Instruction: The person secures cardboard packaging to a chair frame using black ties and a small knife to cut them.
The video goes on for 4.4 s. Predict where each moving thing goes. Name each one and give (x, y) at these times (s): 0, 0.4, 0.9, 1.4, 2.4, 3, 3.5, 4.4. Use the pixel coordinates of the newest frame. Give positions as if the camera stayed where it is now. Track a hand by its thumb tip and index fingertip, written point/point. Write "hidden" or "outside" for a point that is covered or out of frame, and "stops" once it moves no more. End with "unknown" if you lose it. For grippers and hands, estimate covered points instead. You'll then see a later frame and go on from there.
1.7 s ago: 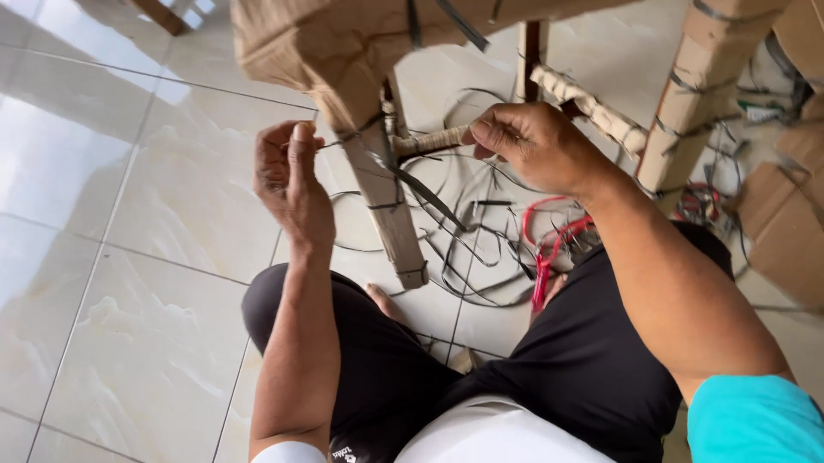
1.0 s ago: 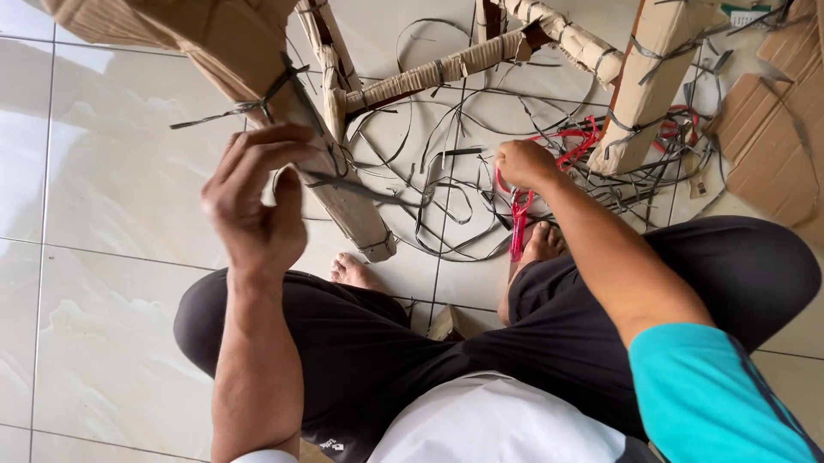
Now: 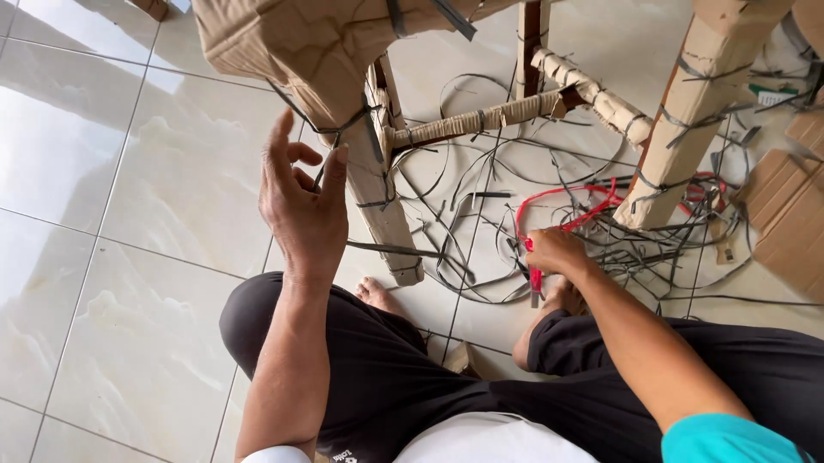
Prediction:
small red-handled knife: (534, 274) (550, 273) (493, 209) (427, 202) (336, 191) (391, 183) (565, 239) (713, 323)
long black tie strip: (373, 247) (373, 264) (373, 260) (369, 259) (369, 259) (338, 254) (357, 272) (429, 287)
left hand: (338, 144)/(287, 114) (335, 149)/(311, 131) (340, 154)/(341, 160) (336, 155)/(348, 166) (322, 164)/(330, 175) (236, 171)/(266, 175) (310, 190)/(322, 176) (414, 204)/(414, 187)
right hand: (534, 254)/(539, 254) (567, 243)/(549, 204) (529, 242)/(513, 224) (474, 221)/(462, 225) (389, 196)/(397, 224) (439, 205)/(424, 225) (579, 233)/(560, 219) (765, 350)/(756, 346)

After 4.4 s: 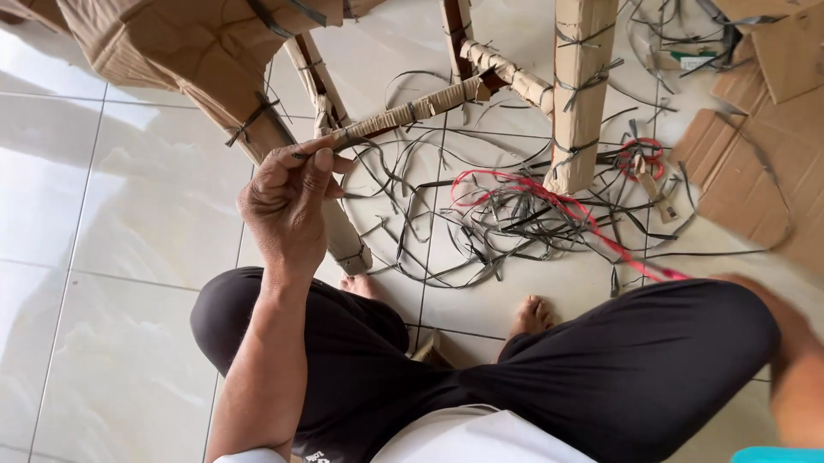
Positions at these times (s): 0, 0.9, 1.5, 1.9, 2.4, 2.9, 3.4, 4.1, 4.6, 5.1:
long black tie strip: (354, 238) (465, 225) (368, 150) (362, 147) (398, 121) (429, 70) (383, 196) (474, 117) (475, 122) (405, 166)
left hand: (326, 160)/(327, 147) (455, 218)/(457, 220) (200, 129)/(219, 138) (35, 179)/(67, 176) (60, 174)/(88, 166) (177, 141)/(193, 135) (353, 176)/(362, 191) (241, 135)/(255, 141) (342, 146)/(343, 143) (358, 163)/(365, 196)
right hand: (731, 297)/(724, 294) (481, 255)/(466, 249) (510, 174)/(497, 191) (659, 130)/(648, 141) (729, 66)/(707, 91) (642, 83)/(645, 69) (372, 219)/(354, 179) (384, 107)/(368, 106) (378, 176)/(382, 199) (432, 163)/(444, 194)

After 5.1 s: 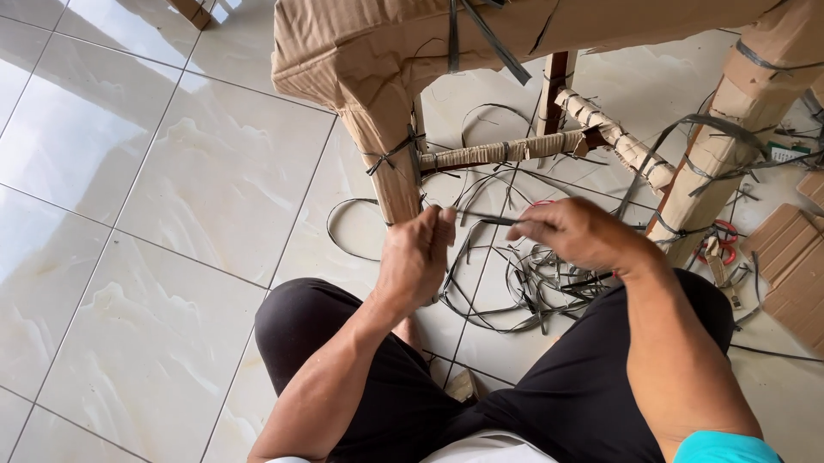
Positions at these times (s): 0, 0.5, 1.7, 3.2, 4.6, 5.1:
long black tie strip: (496, 220) (601, 185) (588, 222) (436, 282) (418, 261) (413, 262)
left hand: (453, 212)/(447, 242) (483, 236)/(462, 251) (379, 222)/(387, 229) (396, 258)/(401, 266) (421, 268)/(430, 278) (426, 265)/(430, 282)
right hand: (522, 221)/(528, 253) (482, 211)/(469, 217) (477, 243)/(486, 263) (435, 307)/(445, 325) (430, 252)/(434, 263) (421, 261)/(419, 268)

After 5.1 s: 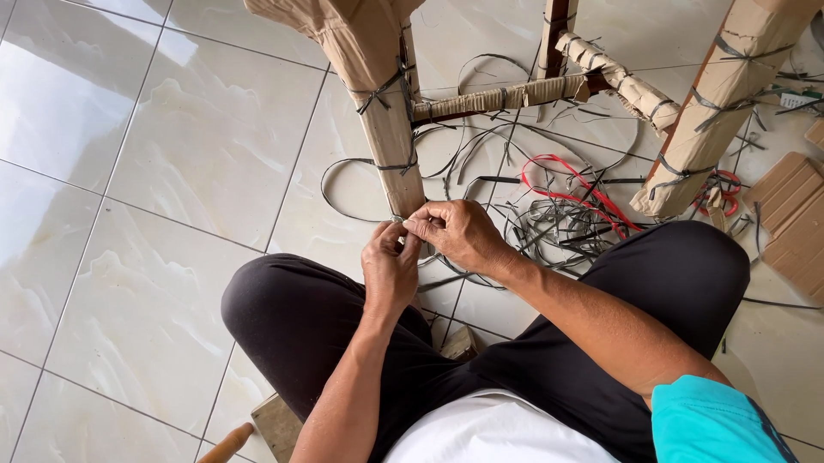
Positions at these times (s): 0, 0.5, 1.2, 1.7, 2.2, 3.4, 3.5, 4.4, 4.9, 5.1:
long black tie strip: (403, 224) (406, 222) (418, 229) (419, 222) (421, 217) (432, 211) (434, 212) (436, 209) (438, 224) (439, 219)
left hand: (418, 227)/(422, 244) (422, 233)/(427, 242) (410, 220)/(409, 229) (409, 217)/(410, 222) (404, 217)/(397, 224) (424, 245)/(433, 222) (428, 241)/(439, 223) (435, 238)/(435, 232) (434, 238)/(439, 234) (437, 229)/(442, 222)
right hand: (411, 222)/(410, 229) (418, 217)/(418, 223) (427, 233)/(428, 230) (429, 219)/(431, 215) (434, 215)/(425, 215) (430, 191)/(440, 197) (432, 189)/(439, 197) (448, 189)/(451, 205) (433, 189)/(436, 199) (436, 192)/(436, 197)

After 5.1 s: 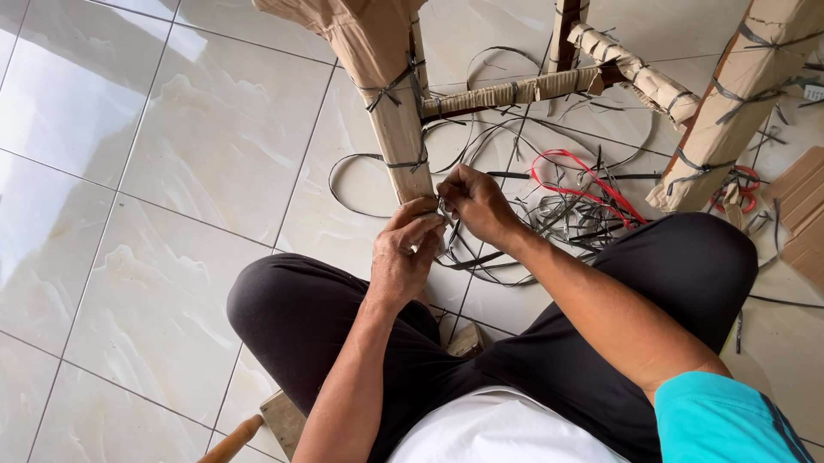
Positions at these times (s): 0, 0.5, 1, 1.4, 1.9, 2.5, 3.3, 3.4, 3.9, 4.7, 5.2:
long black tie strip: (444, 216) (461, 151) (451, 172) (440, 198) (441, 201) (440, 199) (438, 204) (438, 204) (436, 210) (437, 209) (437, 202)
left hand: (442, 226)/(447, 219) (440, 212)/(437, 188) (436, 208)/(438, 205) (432, 207)/(437, 202) (435, 214)/(445, 205) (433, 225)/(432, 192) (433, 224)/(417, 190) (433, 225)/(417, 191) (430, 217)/(433, 213) (438, 216)/(436, 221) (431, 227)/(436, 228)
right hand: (441, 189)/(441, 195) (486, 145)/(480, 148) (460, 215)/(458, 198) (443, 205)/(445, 201) (449, 208)/(445, 213) (440, 202)/(440, 198) (443, 210)/(439, 206) (443, 209)/(438, 206) (444, 212)/(442, 216) (442, 204)/(441, 202) (436, 184)/(442, 190)

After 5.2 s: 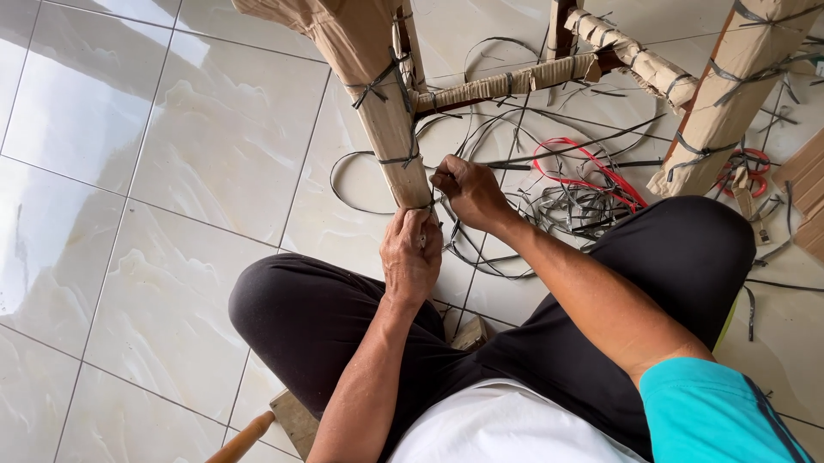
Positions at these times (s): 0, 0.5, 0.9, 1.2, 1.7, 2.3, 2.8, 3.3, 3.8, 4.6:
small red-handled knife: hidden hidden hidden hidden hidden (771, 331) (771, 331) outside outside (460, 195)
long black tie strip: (434, 197) (433, 193) (433, 204) (462, 222) (480, 263) (557, 284) (529, 289) (513, 308) (502, 304) (475, 276)
left hand: (429, 223)/(433, 223) (436, 213)/(439, 218) (430, 223)/(436, 226) (445, 230)/(455, 235) (432, 210)/(453, 207) (427, 216)/(446, 206) (448, 215)/(466, 208) (448, 227)/(467, 223) (441, 223)/(457, 219) (450, 205)/(446, 195)
right hand: (434, 179)/(440, 185) (457, 148)/(457, 172) (436, 145)/(437, 159) (455, 168)/(463, 190) (496, 267)/(495, 277) (641, 315)/(635, 296) (759, 358)/(754, 350) (687, 349)/(701, 349) outside (468, 204)/(474, 224)

